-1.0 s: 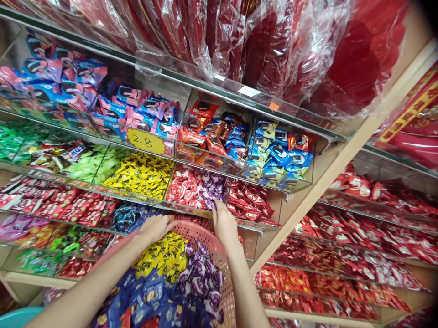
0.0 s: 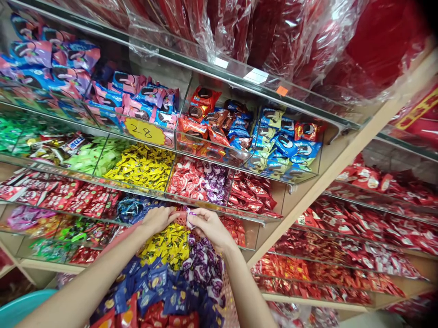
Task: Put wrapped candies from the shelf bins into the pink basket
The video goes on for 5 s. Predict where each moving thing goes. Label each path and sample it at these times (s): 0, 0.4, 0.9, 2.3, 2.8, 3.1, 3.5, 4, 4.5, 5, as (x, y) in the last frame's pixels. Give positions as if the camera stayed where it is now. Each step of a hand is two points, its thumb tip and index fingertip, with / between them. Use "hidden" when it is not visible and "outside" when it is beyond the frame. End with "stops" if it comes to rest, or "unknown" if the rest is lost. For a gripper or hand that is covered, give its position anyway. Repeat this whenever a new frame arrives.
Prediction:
purple and white wrapped candy: (190, 219) (198, 229) (193, 237) hidden hidden hidden hidden hidden hidden hidden
purple and white wrapped candy: hidden hidden hidden (201, 197) (195, 215) (194, 219) (213, 229) (211, 229) hidden hidden
right hand: (190, 217)/(188, 216) (189, 237)/(196, 233) (194, 243)/(196, 239) (208, 194)/(206, 186) (202, 210)/(201, 213) (201, 212)/(196, 214) (205, 236)/(211, 234) (206, 231)/(215, 234) (211, 198)/(210, 191) (214, 193)/(213, 185)

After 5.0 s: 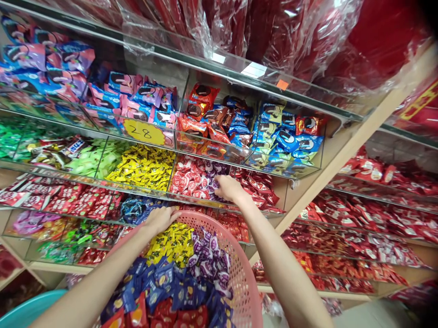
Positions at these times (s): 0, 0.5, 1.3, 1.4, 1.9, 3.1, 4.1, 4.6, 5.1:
pink plastic basket: (175, 283) (172, 289) (170, 291) (170, 291) (171, 286) (173, 281) (175, 281) (175, 275) (175, 272)
purple and white wrapped candy: (216, 185) (211, 232) (219, 238) (220, 242) (215, 245) hidden hidden hidden hidden
right hand: (216, 191)/(215, 183) (219, 236)/(213, 227) (216, 245)/(220, 234) (217, 248)/(220, 237) (216, 271)/(214, 252) (216, 187)/(216, 189) (215, 232)/(211, 227) (205, 231)/(204, 227) (208, 173)/(213, 167)

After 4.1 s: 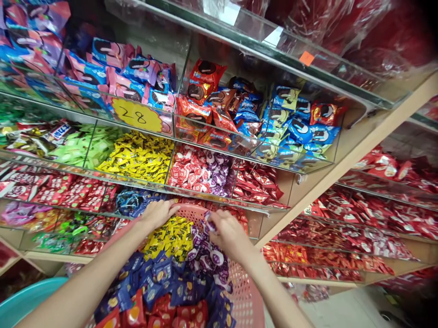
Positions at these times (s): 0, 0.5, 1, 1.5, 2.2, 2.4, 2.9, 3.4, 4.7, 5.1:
pink plastic basket: (173, 277) (174, 271) (173, 268) (175, 263) (171, 273) (170, 278) (168, 283) (167, 285) (166, 291) (168, 290)
purple and white wrapped candy: hidden hidden hidden hidden (203, 191) (189, 210) (184, 219) (180, 221) hidden (211, 217)
left hand: (180, 207)/(175, 204) (180, 206)/(174, 205) (179, 206)/(173, 207) (177, 206)/(173, 206) (179, 207)/(173, 207) (176, 207)/(176, 207) (180, 209)/(178, 219) (180, 211)/(175, 218) (179, 212)/(175, 219) (185, 207)/(176, 215)
right hand: (216, 228)/(212, 223) (205, 227)/(204, 222) (209, 165)/(214, 159) (208, 164)/(212, 160) (205, 200)/(205, 183) (192, 220)/(195, 202) (185, 230)/(188, 217) (178, 229)/(184, 212) (182, 227)/(179, 219) (210, 221)/(211, 216)

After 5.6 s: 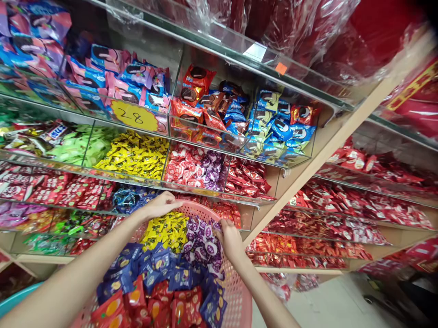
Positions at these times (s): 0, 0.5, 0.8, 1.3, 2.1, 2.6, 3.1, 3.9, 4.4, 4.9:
pink plastic basket: (166, 274) (167, 266) (169, 263) (169, 262) (168, 269) (169, 264) (169, 263) (170, 264) (168, 267) (167, 268)
purple and white wrapped candy: hidden hidden hidden hidden (205, 193) (199, 220) hidden hidden hidden hidden
purple and white wrapped candy: hidden hidden hidden hidden hidden hidden hidden (200, 187) (182, 209) (182, 210)
left hand: (183, 202)/(172, 210) (182, 205)/(174, 210) (182, 205)/(174, 210) (180, 205)/(172, 210) (181, 205)/(174, 209) (181, 204)/(173, 209) (179, 204)/(174, 209) (179, 204)/(174, 209) (179, 207)/(175, 213) (176, 213)/(175, 214)
right hand: (217, 230)/(219, 227) (217, 178)/(217, 181) (208, 164)/(206, 163) (207, 162)/(205, 162) (213, 204)/(203, 194) (204, 227)/(198, 222) (210, 166)/(205, 163) (201, 191)/(199, 183) (184, 212)/(186, 210) (180, 215)/(181, 205)

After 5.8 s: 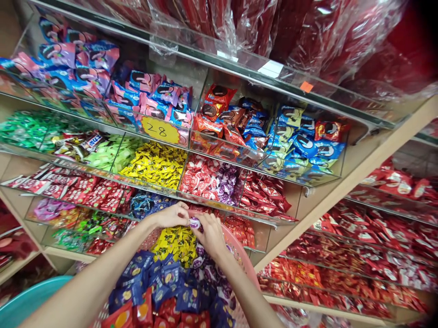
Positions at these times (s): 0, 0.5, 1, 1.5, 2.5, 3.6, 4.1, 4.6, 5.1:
pink plastic basket: (177, 283) (177, 280) (176, 284) (177, 289) (177, 291) (178, 285) (180, 283) (180, 267) (180, 267)
purple and white wrapped candy: (195, 223) (195, 222) (195, 222) (221, 225) (227, 230) (219, 233) hidden hidden hidden
left hand: (190, 224)/(189, 226) (189, 224)/(188, 225) (193, 223)/(191, 226) (197, 216)/(193, 222) (196, 217)/(193, 222) (197, 217)/(191, 223) (195, 218)/(190, 224) stops
right hand: (194, 228)/(194, 217) (193, 227)/(194, 221) (197, 217)/(194, 229) (224, 224)/(220, 229) (230, 233)/(229, 230) (217, 230)/(219, 229) (225, 174)/(223, 173) (223, 164)/(218, 162) (223, 162)/(223, 160)

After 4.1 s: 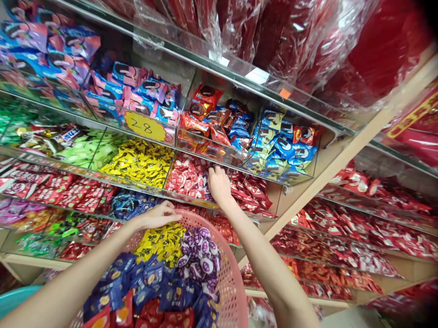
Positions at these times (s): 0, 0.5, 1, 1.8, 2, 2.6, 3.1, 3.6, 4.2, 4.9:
pink plastic basket: (162, 283) (163, 267) (164, 268) (163, 273) (162, 276) (160, 283) (160, 280) stops
purple and white wrapped candy: hidden hidden hidden (208, 173) (210, 191) (181, 224) (183, 221) (181, 222) (185, 222) (179, 226)
left hand: (180, 217)/(175, 223) (178, 217)/(173, 223) (178, 218)/(173, 223) (178, 219)/(173, 223) (178, 217)/(173, 223) (178, 215)/(176, 222) (179, 215)/(174, 224) (177, 224)/(173, 226) (178, 226)/(178, 221) (175, 218)/(171, 224)
right hand: (211, 174)/(210, 172) (210, 164)/(205, 161) (210, 162)/(210, 160) (207, 177)/(213, 169) (208, 199)/(213, 187) (183, 226)/(182, 223) (183, 226)/(185, 217) (183, 225)/(183, 219) (187, 224)/(183, 222) (182, 233)/(177, 221)

